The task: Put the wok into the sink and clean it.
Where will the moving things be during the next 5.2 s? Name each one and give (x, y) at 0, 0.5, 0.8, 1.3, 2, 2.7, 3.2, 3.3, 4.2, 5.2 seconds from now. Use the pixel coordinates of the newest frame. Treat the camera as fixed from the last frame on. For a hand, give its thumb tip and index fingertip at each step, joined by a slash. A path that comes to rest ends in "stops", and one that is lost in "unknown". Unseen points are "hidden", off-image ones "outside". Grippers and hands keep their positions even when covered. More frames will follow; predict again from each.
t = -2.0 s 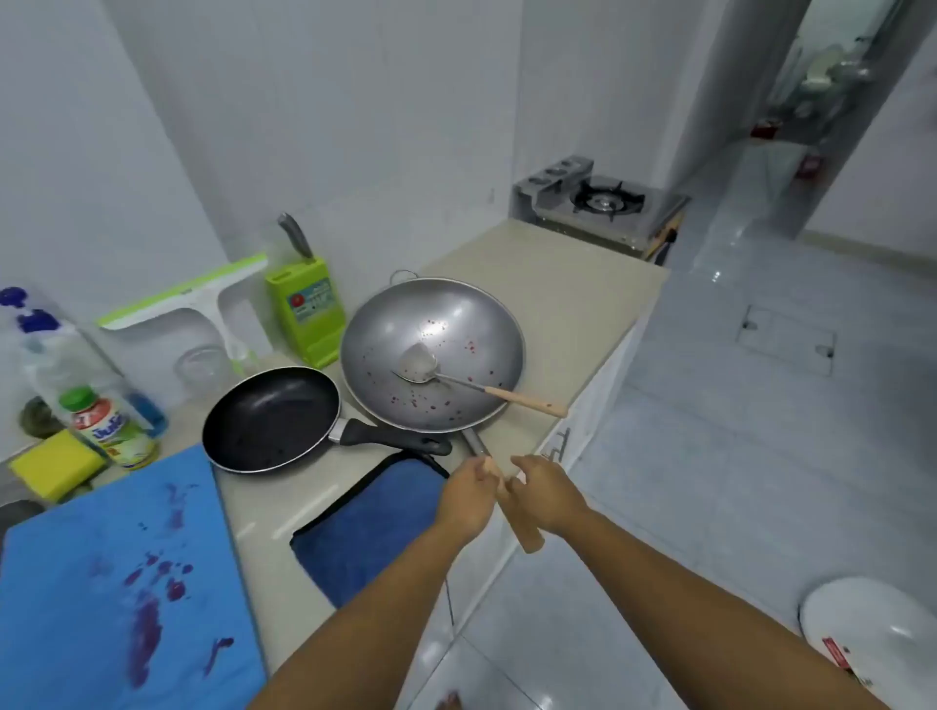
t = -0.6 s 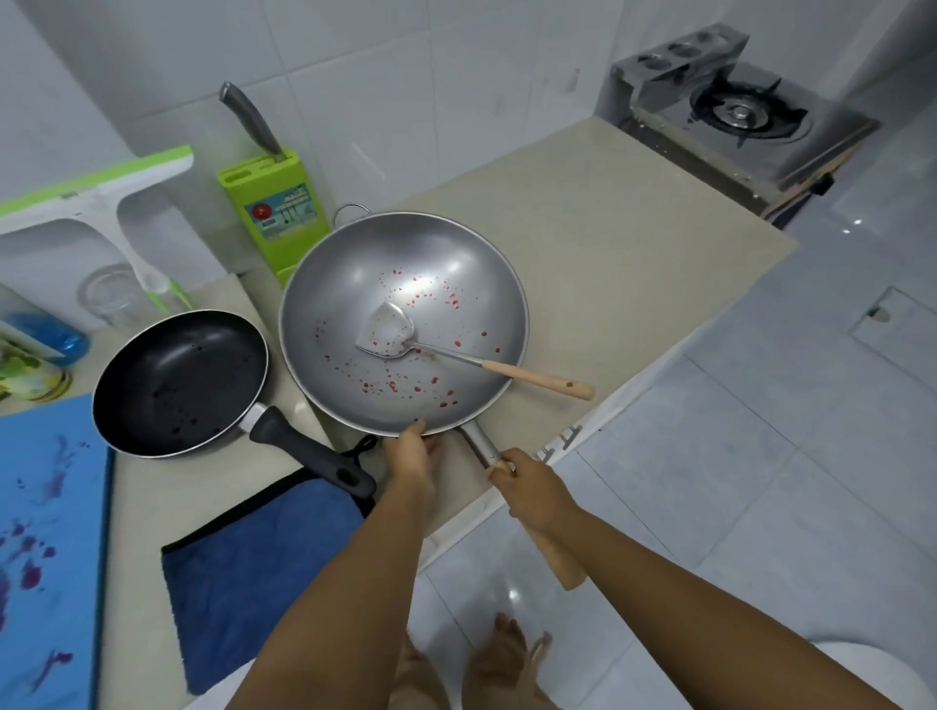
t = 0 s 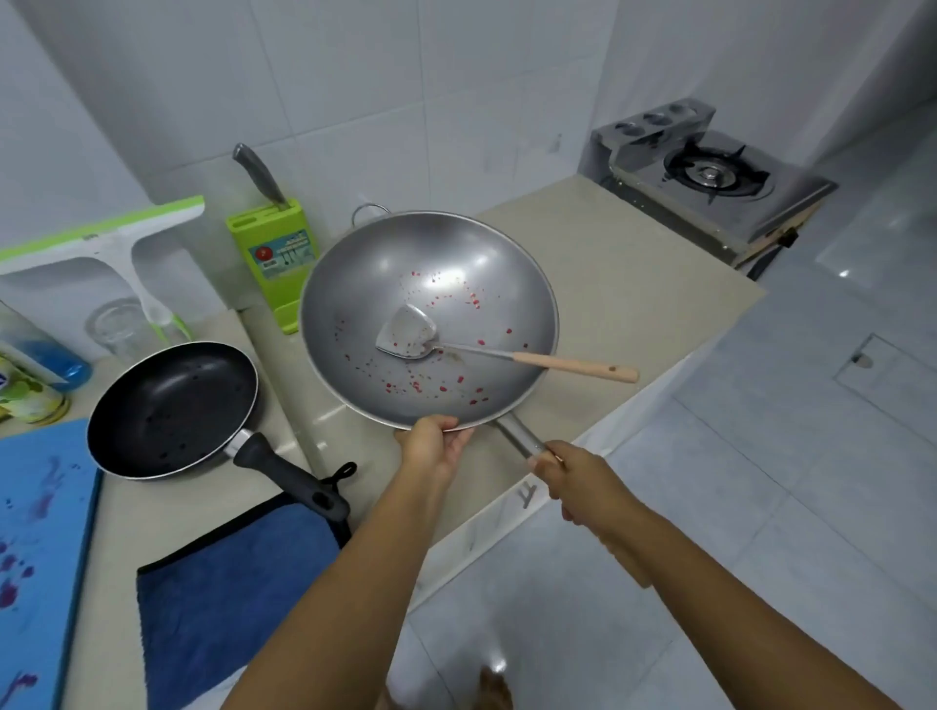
steel wok with wooden handle: (429, 321) (324, 321) (139, 372) outside outside outside outside outside outside outside
metal spatula with wooden handle: (495, 353) (433, 332) (325, 357) (4, 554) outside outside outside outside outside outside
left hand: (452, 430)/(432, 414) (397, 444)/(391, 417) (253, 520)/(255, 477) outside outside outside outside outside outside outside
right hand: (533, 453)/(536, 468) (514, 465)/(518, 486) (367, 544)/(383, 549) outside outside outside outside outside outside outside

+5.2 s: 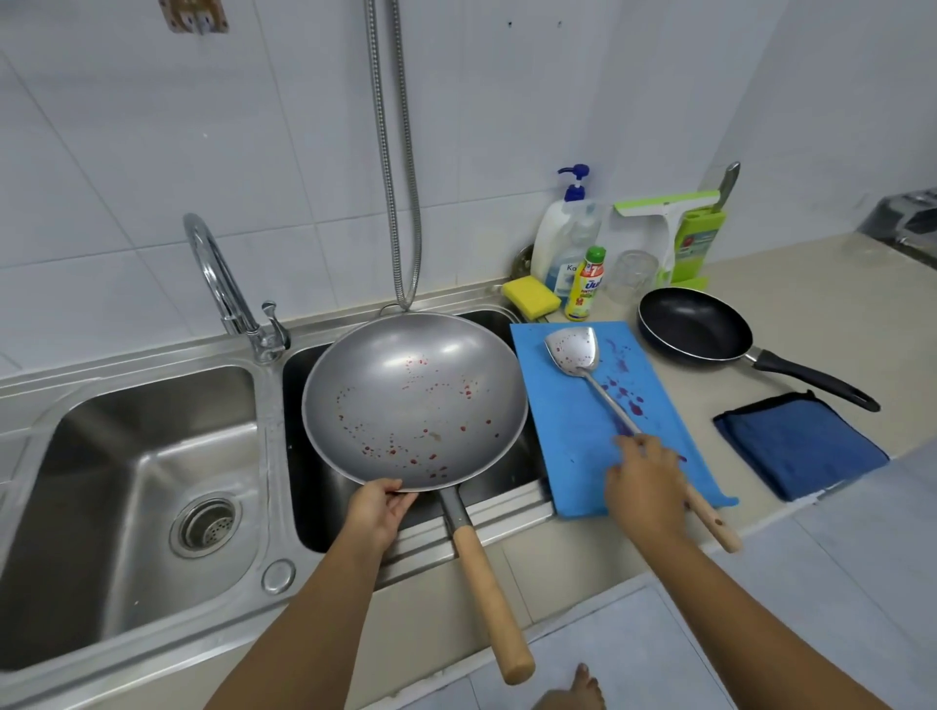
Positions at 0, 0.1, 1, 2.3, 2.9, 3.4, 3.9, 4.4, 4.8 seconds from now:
steel wok with wooden handle: (414, 401) (416, 403) (400, 397) (392, 387) stops
chrome gooseneck faucet: (212, 268) (212, 268) (212, 268) (216, 266) (216, 232) (233, 212) (245, 216) stops
small chrome tap lever: (272, 318) (272, 318) (272, 318) (272, 318) (272, 318) (272, 318) (273, 325) (274, 332) (272, 340)
left hand: (399, 494)/(394, 480) (400, 496)/(394, 482) (371, 479)/(341, 472) (228, 323)/(236, 310) (228, 244)/(199, 229) (327, 231)/(255, 211) (275, 324)/(254, 286) (274, 340)/(264, 310) (272, 374)/(258, 330)
right hand: (621, 469)/(618, 446) (536, 482)/(531, 469) (435, 521)/(447, 481) (436, 514)/(441, 478) stops

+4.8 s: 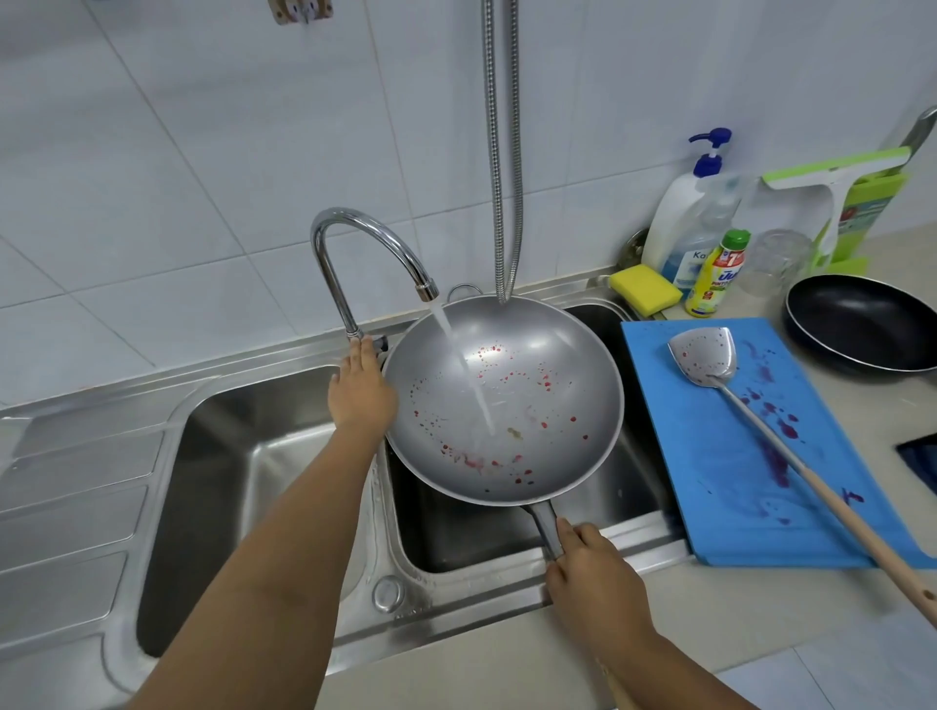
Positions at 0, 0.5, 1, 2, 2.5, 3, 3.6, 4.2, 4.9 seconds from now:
small chrome tap lever: (372, 344) (372, 346) (373, 346) (371, 345) (372, 345) (372, 345) (373, 345) (373, 320) (371, 320)
left hand: (374, 381)/(360, 335) (374, 384)/(360, 336) (371, 386)/(360, 336) (372, 387)/(362, 340) (373, 387)/(359, 340) (376, 388)/(362, 341) (376, 383)/(360, 335) (403, 357)/(375, 319) (495, 492)/(460, 495)
right hand: (552, 545)/(555, 499) (552, 546)/(557, 503) (550, 544)/(556, 499) (550, 545)/(556, 500) (550, 545)/(556, 500) (550, 545)/(558, 499) (550, 546)/(558, 500) (551, 544)/(557, 497) (545, 561)/(539, 543)

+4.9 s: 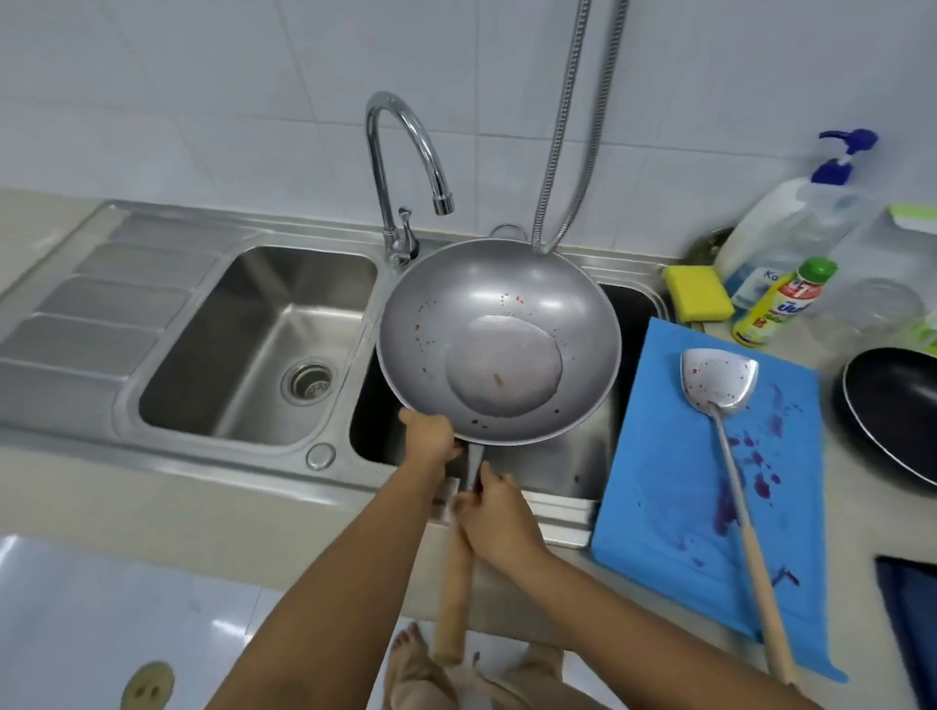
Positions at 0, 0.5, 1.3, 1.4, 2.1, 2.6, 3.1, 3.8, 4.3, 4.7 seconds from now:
yellow sponge: (697, 293) (697, 293) (611, 264) (556, 303) (521, 353) (435, 370) (548, 417) (531, 314) (426, 365) (445, 307)
left hand: (444, 417)/(418, 409) (439, 427)/(415, 424) (440, 419)/(424, 412) (438, 419)/(420, 409) (426, 415)/(391, 386) (426, 410)/(392, 382) (425, 408)/(389, 382) (413, 393)/(394, 384) stops
right hand: (457, 490)/(463, 476) (648, 317)/(665, 305) (610, 285)/(633, 259) (558, 324)/(570, 290) (524, 376)/(513, 346) (424, 381)/(432, 354) (553, 428)/(539, 419) (536, 347)/(527, 310) (438, 379)/(420, 349) (449, 336)/(436, 297)

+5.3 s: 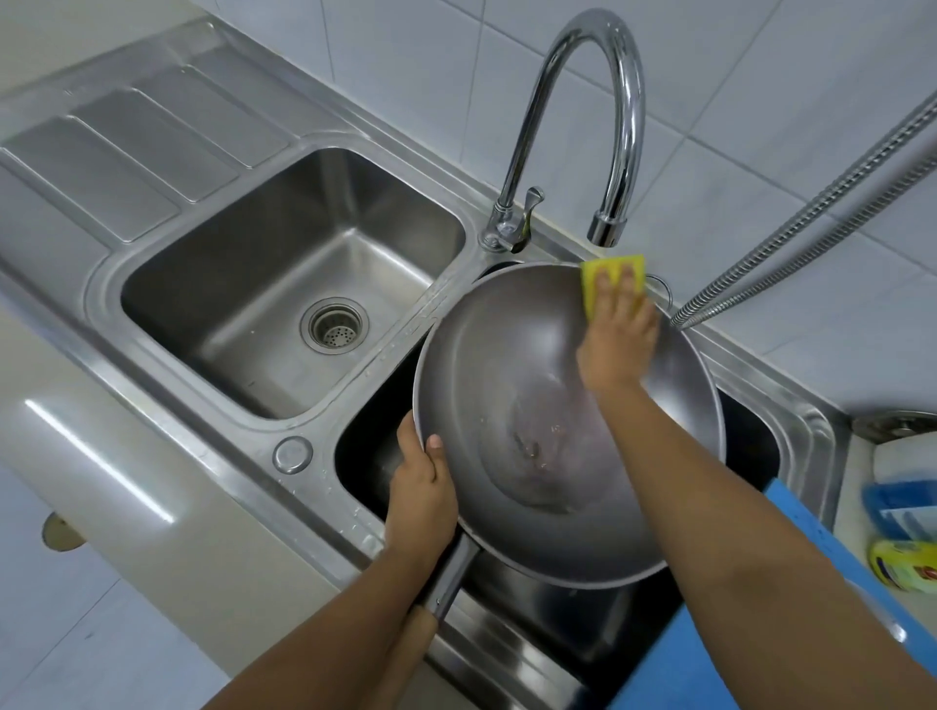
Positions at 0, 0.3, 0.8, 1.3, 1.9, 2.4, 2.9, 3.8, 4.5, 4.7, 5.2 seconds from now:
yellow sponge: (613, 284) (679, 419) (500, 398) (562, 479) (483, 479) (689, 429) (479, 427) (475, 447) (477, 489) (521, 541) (502, 521)
right hand: (601, 343)/(608, 278) (656, 466)/(670, 413) (490, 432)/(497, 380) (541, 508)/(545, 463) (473, 491)/(472, 465) (702, 468)/(676, 438) (472, 452)/(473, 415) (463, 478)/(466, 441) (472, 513)/(466, 466) (522, 565)/(511, 518) (512, 544)/(489, 497)

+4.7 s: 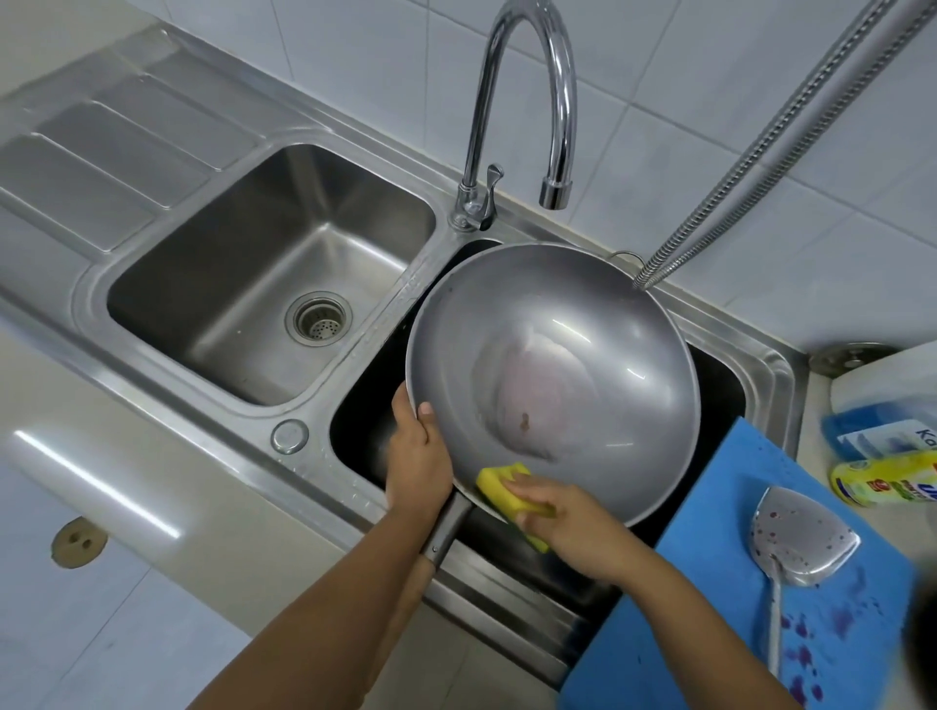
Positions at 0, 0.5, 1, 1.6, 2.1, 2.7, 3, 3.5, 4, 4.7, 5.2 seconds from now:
yellow sponge: (509, 495) (491, 479) (446, 289) (641, 298) (655, 339) (493, 444) (532, 469) (516, 477) (648, 424) (484, 342) (522, 428)
right hand: (512, 516)/(499, 476) (501, 498)/(476, 459) (443, 319)/(438, 272) (612, 341)/(633, 294) (624, 386)/(651, 329) (480, 470)/(478, 432) (520, 487)/(517, 457) (507, 489)/(502, 473) (654, 446)/(642, 432) (471, 361)/(486, 326) (508, 457)/(512, 411)

